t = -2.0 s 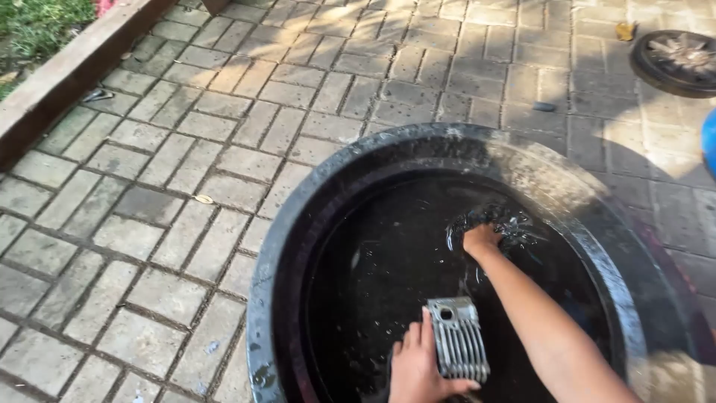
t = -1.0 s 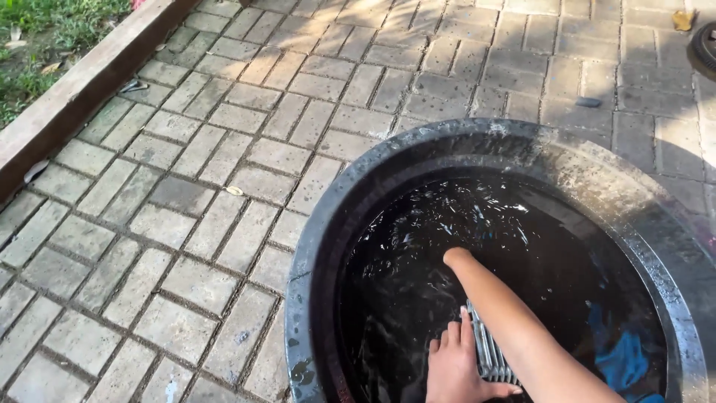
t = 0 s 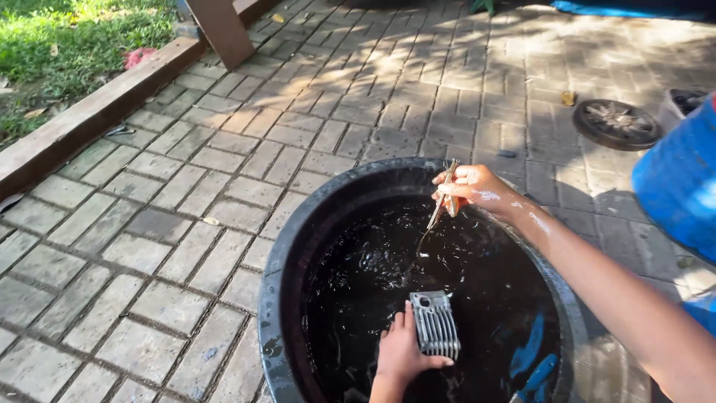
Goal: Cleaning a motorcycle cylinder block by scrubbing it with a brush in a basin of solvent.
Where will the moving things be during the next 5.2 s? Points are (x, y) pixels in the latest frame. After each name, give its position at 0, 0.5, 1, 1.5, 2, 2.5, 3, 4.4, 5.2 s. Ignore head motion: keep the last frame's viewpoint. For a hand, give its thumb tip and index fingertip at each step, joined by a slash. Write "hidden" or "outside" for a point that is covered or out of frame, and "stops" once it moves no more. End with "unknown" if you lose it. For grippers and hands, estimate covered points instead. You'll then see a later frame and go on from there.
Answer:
thin gray scrubbing brush: (443, 193) (472, 185) (488, 174) (479, 206) (481, 252) (508, 280) (487, 321) (498, 303) (487, 300)
right hand: (441, 188)/(437, 187) (476, 169)/(477, 182) (475, 174)/(481, 189) (491, 181)/(470, 213) (471, 230)/(459, 242) (530, 219)/(483, 258) (491, 342)/(498, 341) (501, 325)/(504, 329) (490, 300)/(480, 298)

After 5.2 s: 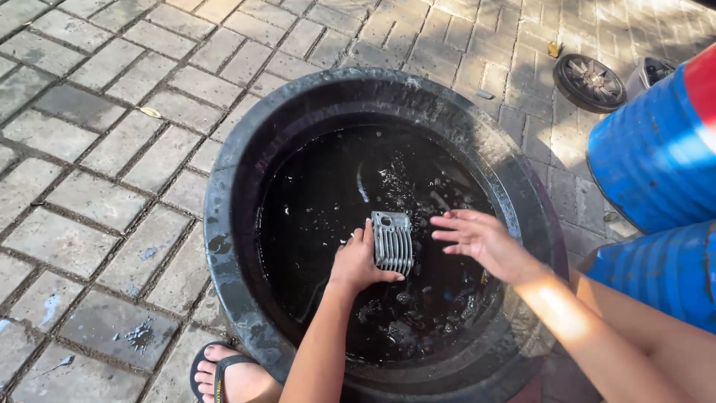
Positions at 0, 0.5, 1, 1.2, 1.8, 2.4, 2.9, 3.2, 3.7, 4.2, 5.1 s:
thin gray scrubbing brush: (445, 225) (440, 218) (418, 225) (416, 221) (409, 223) (428, 206) (426, 210) (431, 211) (425, 203) (425, 200) (414, 213)
right hand: (454, 219)/(444, 217) (424, 222)/(426, 220) (400, 226)/(414, 235) (399, 228)/(414, 234) (390, 225)/(410, 233) (397, 209)/(409, 223) (407, 211)/(414, 212) (439, 193)/(434, 221) (438, 189)/(430, 200) (416, 199)/(416, 206) (402, 212)/(406, 219)

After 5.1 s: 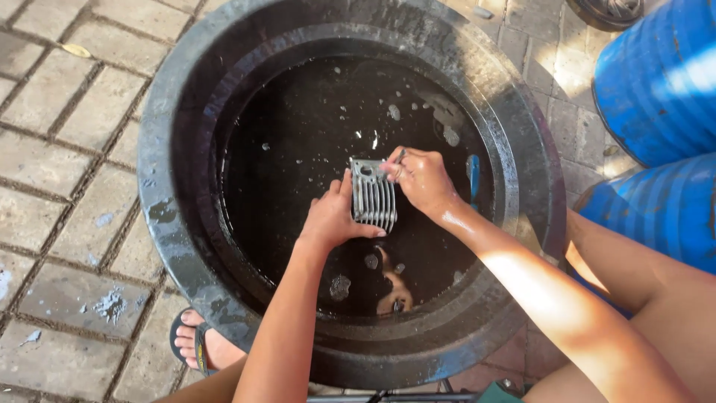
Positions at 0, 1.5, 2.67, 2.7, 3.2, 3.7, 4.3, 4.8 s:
thin gray scrubbing brush: (395, 166) (410, 171) (395, 189) (395, 187) (401, 176) (400, 198) (404, 195) (436, 214)
right hand: (380, 165)/(385, 172) (402, 168)/(398, 183) (381, 186)/(387, 196) (382, 188)/(388, 198) (395, 170)/(393, 182) (389, 189)/(387, 203) (392, 191)/(390, 201) (427, 207)/(419, 219)

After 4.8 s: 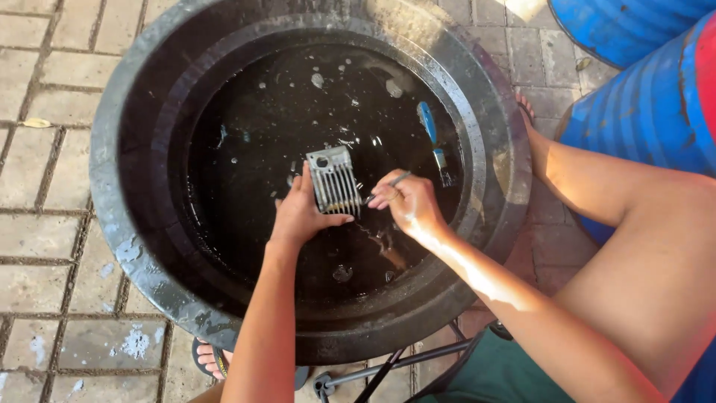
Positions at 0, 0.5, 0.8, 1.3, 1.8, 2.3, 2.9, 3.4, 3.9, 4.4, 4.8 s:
finned metal cylinder block: (333, 182) (328, 181) (331, 182) (335, 186) (334, 184) (335, 187) (337, 198) (346, 197) stops
thin gray scrubbing brush: (387, 187) (379, 172) (359, 171) (353, 159) (357, 159) (374, 190) (371, 198) (396, 185) (376, 227) (349, 244) (344, 253)
left hand: (349, 224)/(304, 164) (350, 223)/(301, 161) (347, 224)/(302, 162) (349, 227)/(306, 168) (345, 227)/(306, 164) (350, 234)/(306, 163) (340, 242)/(311, 173) (348, 241)/(318, 171) stops
right hand: (376, 183)/(373, 196) (371, 166)/(368, 179) (343, 170)/(342, 179) (340, 166)/(344, 172) (346, 164)/(349, 175) (369, 170)/(369, 187) (362, 176)/(360, 192) (388, 180)/(394, 196) (363, 230)/(372, 230) (344, 237)/(338, 236) (336, 239)/(337, 239)

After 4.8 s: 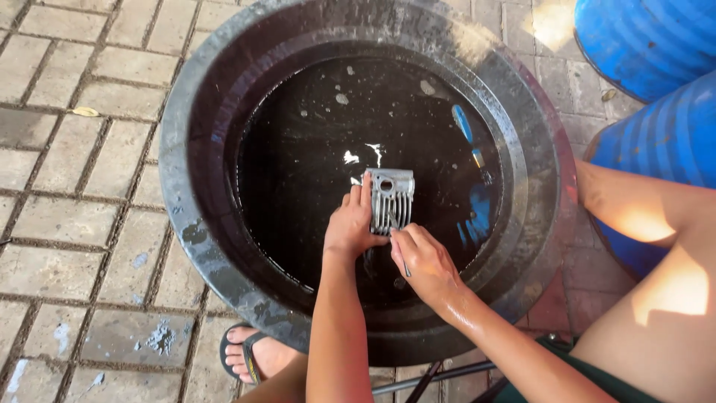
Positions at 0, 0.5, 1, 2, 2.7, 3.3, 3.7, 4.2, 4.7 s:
thin gray scrubbing brush: (401, 253) (421, 232) (411, 232) (429, 240) (402, 227) (430, 215) (421, 198) (410, 148) (389, 132)
right hand: (394, 238)/(394, 239) (408, 218)/(405, 224) (399, 213)/(399, 222) (411, 226)/(407, 234) (386, 209)/(393, 226) (404, 201)/(406, 218) (397, 188)/(396, 186) (378, 146)/(390, 160) (367, 142)/(376, 159)

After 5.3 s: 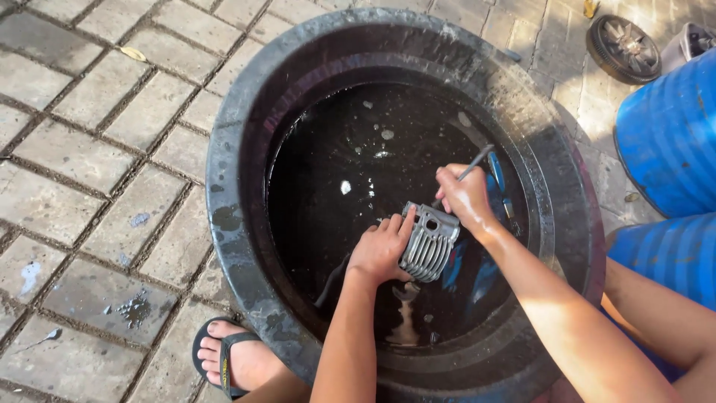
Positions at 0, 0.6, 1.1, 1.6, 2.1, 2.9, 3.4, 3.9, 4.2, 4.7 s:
thin gray scrubbing brush: (464, 174) (493, 181) (492, 203) (481, 201) (487, 206) (482, 205) (476, 201) (479, 205) (501, 235) (480, 260)
right hand: (439, 171)/(437, 193) (466, 181)/(468, 196) (501, 162)/(494, 200) (505, 176)/(481, 195) (499, 190)/(481, 203) (502, 183)/(483, 200) (503, 177)/(481, 192) (478, 187)/(472, 207) (525, 214)/(507, 234) (502, 256)/(476, 264)

